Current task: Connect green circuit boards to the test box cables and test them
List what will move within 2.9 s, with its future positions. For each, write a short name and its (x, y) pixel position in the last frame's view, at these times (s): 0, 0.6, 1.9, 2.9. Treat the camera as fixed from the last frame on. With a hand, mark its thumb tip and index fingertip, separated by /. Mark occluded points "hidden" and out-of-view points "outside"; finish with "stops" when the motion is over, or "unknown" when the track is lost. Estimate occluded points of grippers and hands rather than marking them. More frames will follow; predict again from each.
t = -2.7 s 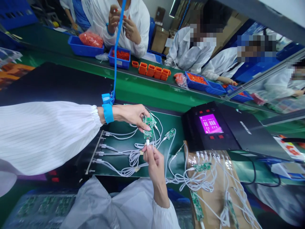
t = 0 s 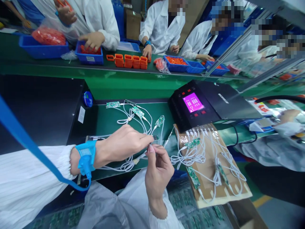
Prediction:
green circuit board: (153, 139) (153, 140) (152, 137) (126, 125)
left hand: (147, 141)/(145, 143) (150, 138)/(151, 141) (152, 143)/(145, 150) (127, 130)/(133, 127)
right hand: (150, 147)/(148, 152) (153, 146)/(151, 146) (153, 146)/(151, 145) (141, 136)/(138, 131)

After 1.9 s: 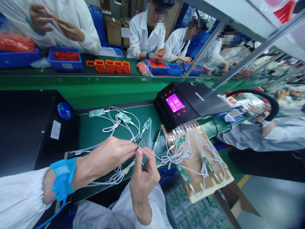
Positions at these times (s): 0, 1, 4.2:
green circuit board: (138, 142) (110, 134) (112, 147)
left hand: (137, 150)/(131, 158) (111, 139)/(118, 135) outside
right hand: (139, 152)/(137, 152) (128, 142)/(124, 139) (126, 181)/(122, 190)

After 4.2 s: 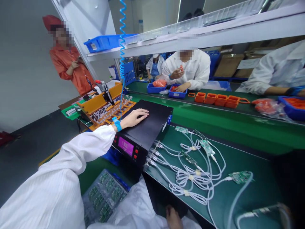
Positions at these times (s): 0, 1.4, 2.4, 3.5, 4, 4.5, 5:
green circuit board: (241, 177) (256, 183) outside (280, 196) (277, 195) (273, 193) (269, 191)
green circuit board: (267, 209) (267, 209) (267, 209) (278, 203) (282, 205) (286, 206) (271, 195)
white USB cable: (212, 194) (212, 194) outside (234, 220) stops
white USB cable: (241, 219) (241, 219) (241, 219) (246, 221) outside (287, 228) outside
left hand: (147, 116)/(150, 116) (278, 177)/(261, 176) outside outside/(282, 199) outside outside/(302, 200) outside/(297, 198)
right hand: (173, 208)/(165, 209) (282, 189)/(274, 185) outside (281, 216)/(282, 209) outside/(301, 219) (277, 212)/(266, 209) (283, 218)/(295, 221)

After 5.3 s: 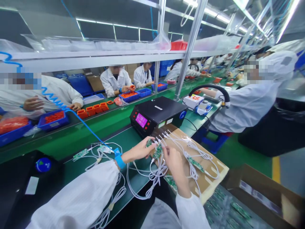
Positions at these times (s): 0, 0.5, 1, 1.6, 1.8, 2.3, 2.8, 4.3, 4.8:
green circuit board: (150, 145) (164, 144) (171, 145) (162, 133) (162, 129) (163, 131) (167, 148) (178, 160) (176, 160)
green circuit board: (150, 146) hidden hidden hidden hidden (164, 132) (167, 149) hidden hidden
green circuit board: (158, 151) (166, 145) (172, 146) (163, 135) (162, 130) (163, 132) (166, 148) hidden hidden
green circuit board: (171, 183) (171, 183) (171, 183) (171, 183) hidden hidden hidden (184, 185) (190, 179)
white USB cable: (153, 170) (162, 166) (162, 164) (163, 162) (163, 154) (168, 159) (163, 169) (165, 180) (165, 180)
left hand: (158, 142)/(155, 142) (172, 142)/(170, 147) (180, 140)/(177, 146) (168, 124)/(167, 132) (160, 116)/(161, 124) (163, 113)/(165, 124) (173, 132)/(171, 143) (188, 162)/(180, 163) (182, 166)/(179, 162)
right hand: (163, 146)/(163, 151) (171, 146)/(166, 147) unknown

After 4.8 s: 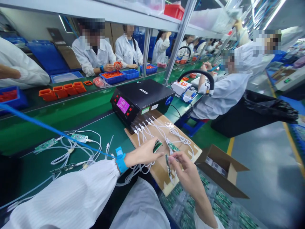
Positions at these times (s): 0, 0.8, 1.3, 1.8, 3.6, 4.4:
green circuit board: (157, 147) (158, 134) (154, 130) (153, 121) (165, 128) (170, 128)
green circuit board: (168, 165) (159, 135) (160, 132) (159, 125) hidden hidden
green circuit board: (173, 147) (173, 147) (173, 147) (173, 147) (166, 129) (172, 128)
white USB cable: (172, 173) (164, 158) stops
white USB cable: (185, 141) (185, 141) (185, 141) (185, 141) (177, 138) (179, 142)
left hand: (162, 153)/(159, 149) (166, 128)/(165, 137) (160, 120)/(160, 130) (160, 109)/(157, 120) (171, 121)/(169, 128) (172, 107)/(171, 114)
right hand: (169, 156)/(170, 159) (175, 148)/(170, 155) (161, 156)/(160, 165) (154, 174)/(156, 172) (188, 131)/(176, 131) (171, 149)/(174, 154)

